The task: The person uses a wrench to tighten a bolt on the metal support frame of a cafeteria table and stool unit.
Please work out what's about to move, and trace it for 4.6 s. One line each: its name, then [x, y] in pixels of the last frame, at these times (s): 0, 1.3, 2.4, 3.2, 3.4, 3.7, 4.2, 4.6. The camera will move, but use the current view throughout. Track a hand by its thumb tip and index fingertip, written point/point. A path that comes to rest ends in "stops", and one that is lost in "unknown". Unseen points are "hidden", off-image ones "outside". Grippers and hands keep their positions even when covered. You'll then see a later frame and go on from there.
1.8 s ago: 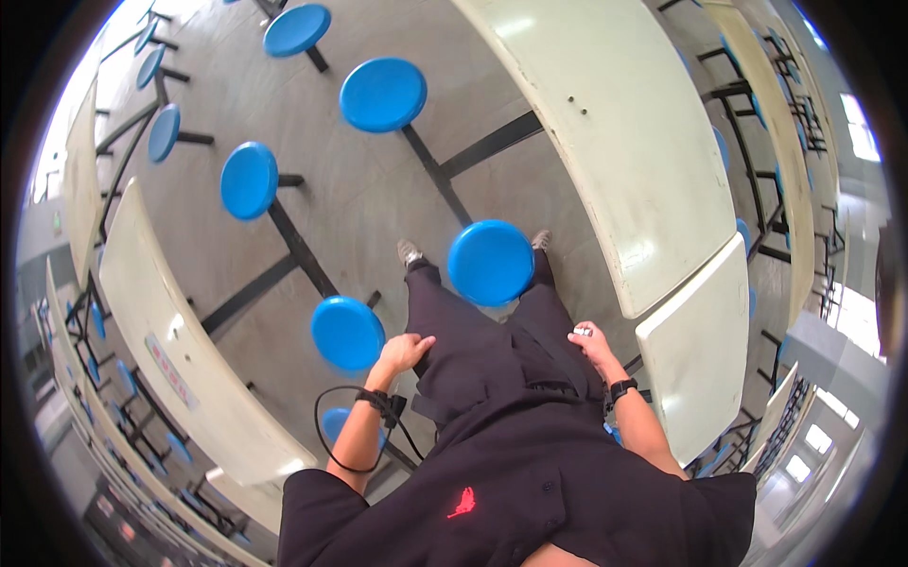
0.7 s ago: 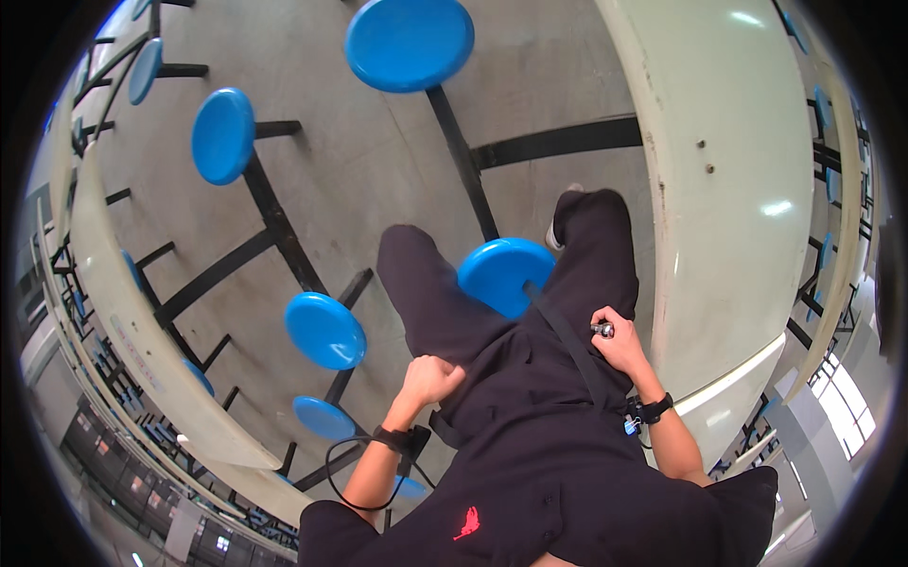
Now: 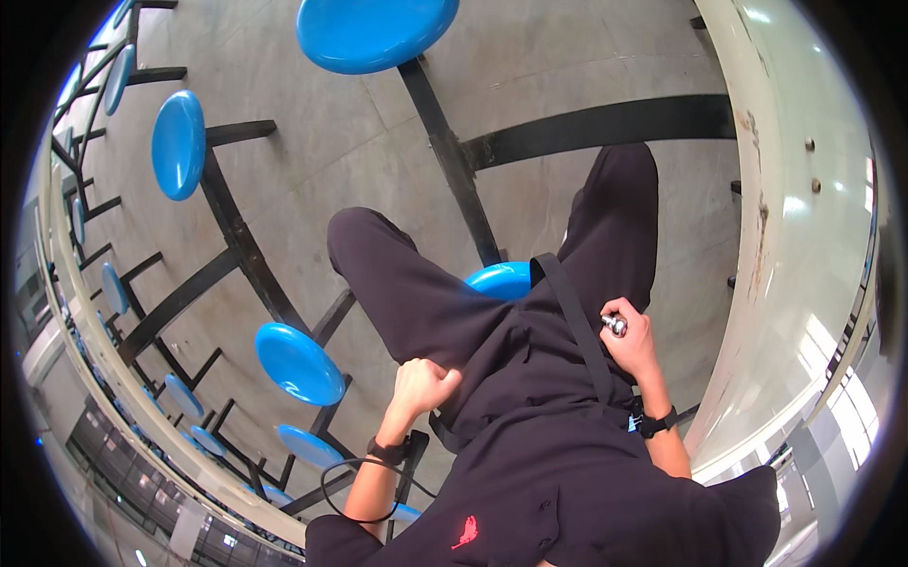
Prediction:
ratchet wrench with black handle: [616, 325] hidden [477, 211] [538, 189] [537, 188] [541, 194] [511, 180] [492, 188]
silver combination wrench: hidden [638, 390] [817, 267] stops
left hand: [452, 375]/[437, 386] [704, 347]/[698, 339] [793, 191]/[806, 190] [630, 81]/[638, 59] [379, 177]/[381, 166] [413, 195]/[415, 190] [437, 189]/[435, 182] [443, 182]/[440, 174]
right hand: [609, 327]/[610, 315] [478, 232]/[483, 210] [463, 232]/[465, 206] [518, 199]/[520, 196] [519, 193]/[528, 201] [532, 149]/[531, 170] [504, 163]/[505, 181] [488, 170]/[474, 173]

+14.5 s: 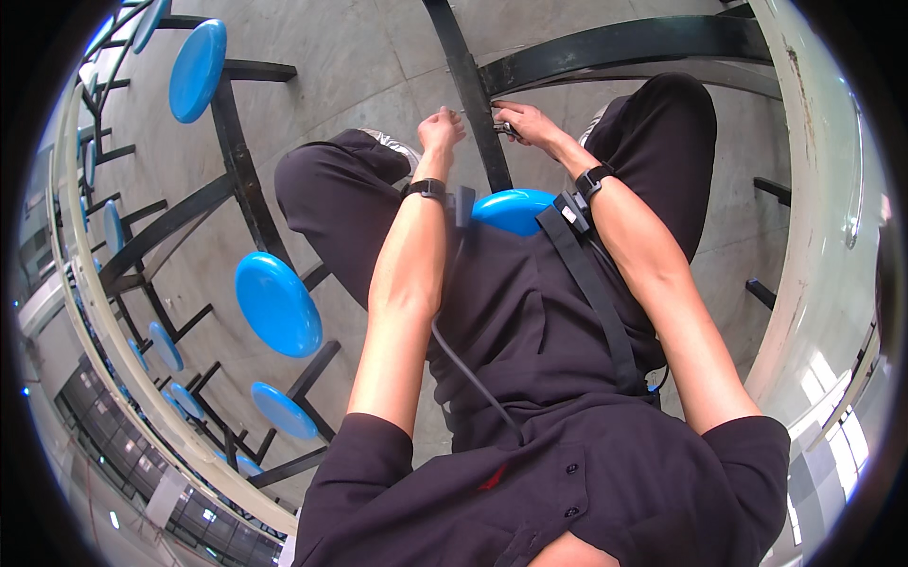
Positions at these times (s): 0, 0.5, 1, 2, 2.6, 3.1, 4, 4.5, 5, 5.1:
left hand: [452, 109]/[455, 113] [457, 110]/[457, 109] [459, 111]/[460, 107] [458, 111]/[458, 109] [457, 109]/[459, 105] [457, 109]/[456, 103] [463, 114]/[452, 102] [456, 99]/[449, 94] [463, 105]/[463, 103] [464, 104]/[465, 104]

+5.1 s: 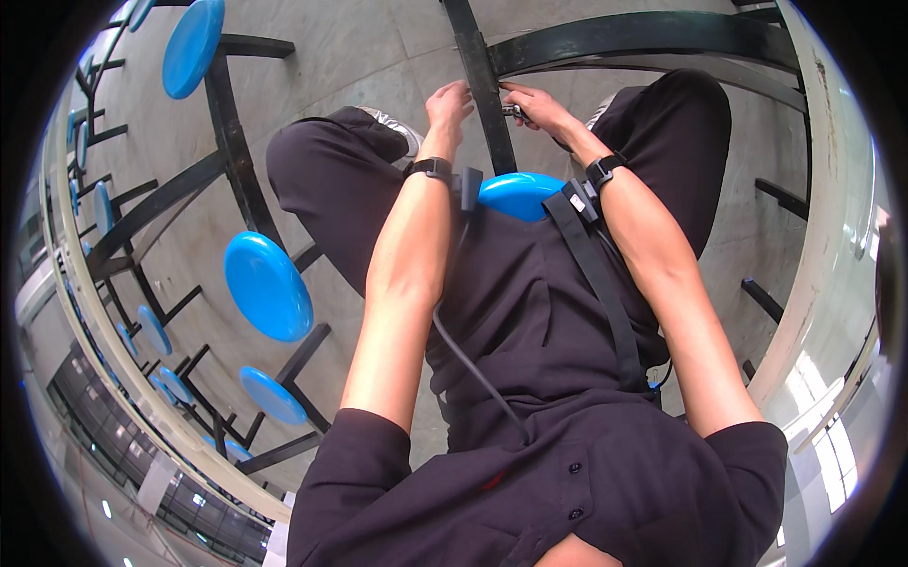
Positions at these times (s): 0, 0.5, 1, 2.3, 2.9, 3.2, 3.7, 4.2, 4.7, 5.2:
ratchet wrench with black handle: [516, 112] [513, 113] [508, 115] [517, 118] [534, 133] [522, 124] [479, 103] [498, 109] [521, 117] [550, 129]
left hand: [464, 84]/[465, 85] [465, 86]/[465, 89] [465, 88]/[461, 84] [466, 88]/[470, 95] [466, 93]/[465, 97] [427, 72]/[435, 76] [729, 22]/[731, 17] unknown
right hand: [508, 100]/[499, 88] [504, 101]/[497, 89] [499, 99]/[493, 104] [499, 102]/[493, 102] [500, 105]/[494, 105] [502, 101]/[491, 95] [471, 106]/[461, 98] [460, 101]/[461, 97] [491, 107]/[495, 89] [508, 85]/[516, 74]

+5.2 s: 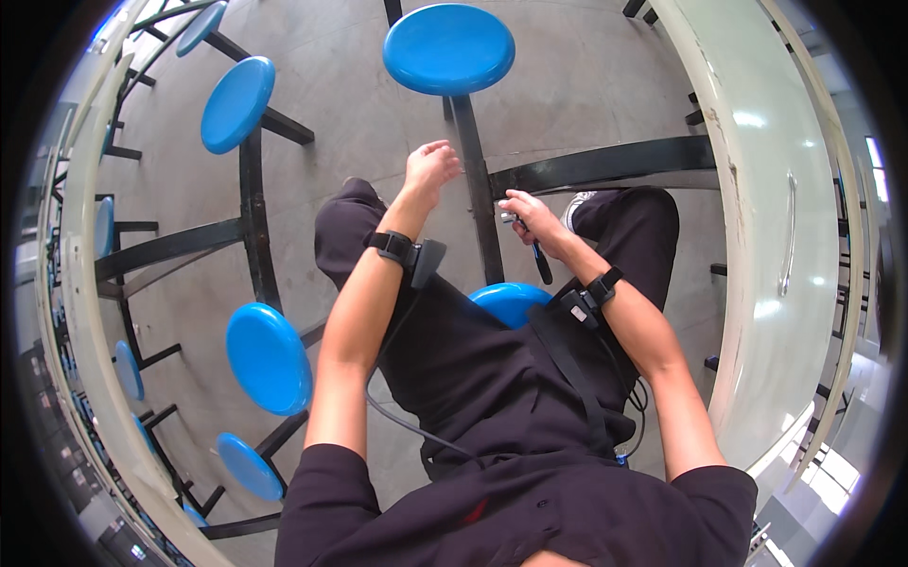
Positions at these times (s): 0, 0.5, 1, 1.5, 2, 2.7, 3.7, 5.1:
ratchet wrench with black handle: [531, 242] [519, 224] [506, 228] stops
left hand: [446, 148]/[448, 144] [445, 167]/[445, 168] [452, 188]/[451, 189] [452, 188]/[453, 189] [455, 187]/[455, 187] [455, 186]/[458, 185] [455, 185]/[446, 176] [457, 186]/[449, 187]
right hand: [501, 206]/[506, 195] [486, 181]/[491, 190] [474, 190]/[481, 193] [468, 191]/[478, 188] [467, 195]/[478, 187] stops

